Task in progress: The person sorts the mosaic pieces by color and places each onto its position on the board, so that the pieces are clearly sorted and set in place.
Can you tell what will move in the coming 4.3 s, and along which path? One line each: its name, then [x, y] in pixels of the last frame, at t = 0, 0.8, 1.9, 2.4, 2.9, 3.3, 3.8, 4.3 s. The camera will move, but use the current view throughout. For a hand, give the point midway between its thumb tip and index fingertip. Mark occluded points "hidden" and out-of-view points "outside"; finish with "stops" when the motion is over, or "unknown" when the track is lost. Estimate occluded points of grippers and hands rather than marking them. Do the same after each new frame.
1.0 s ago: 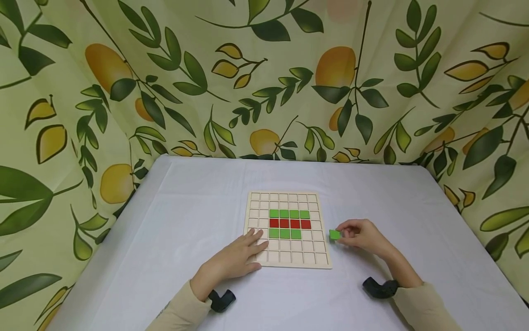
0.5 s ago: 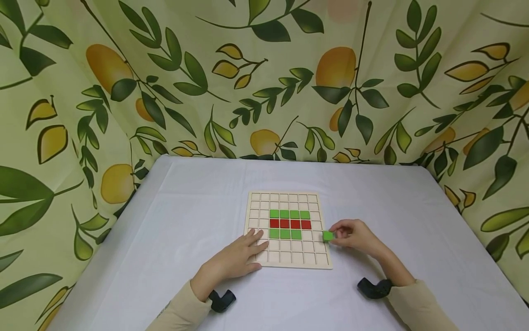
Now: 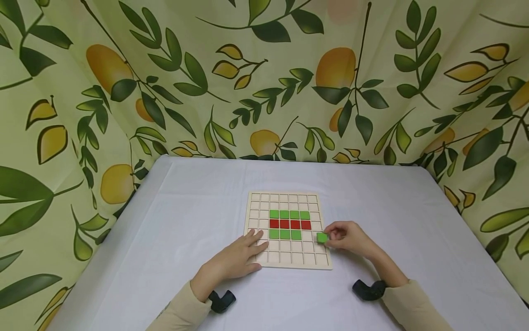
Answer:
green square mosaic tile: [322, 237] [316, 236] [311, 235] stops
right hand: [329, 242] [322, 241] [317, 239] stops

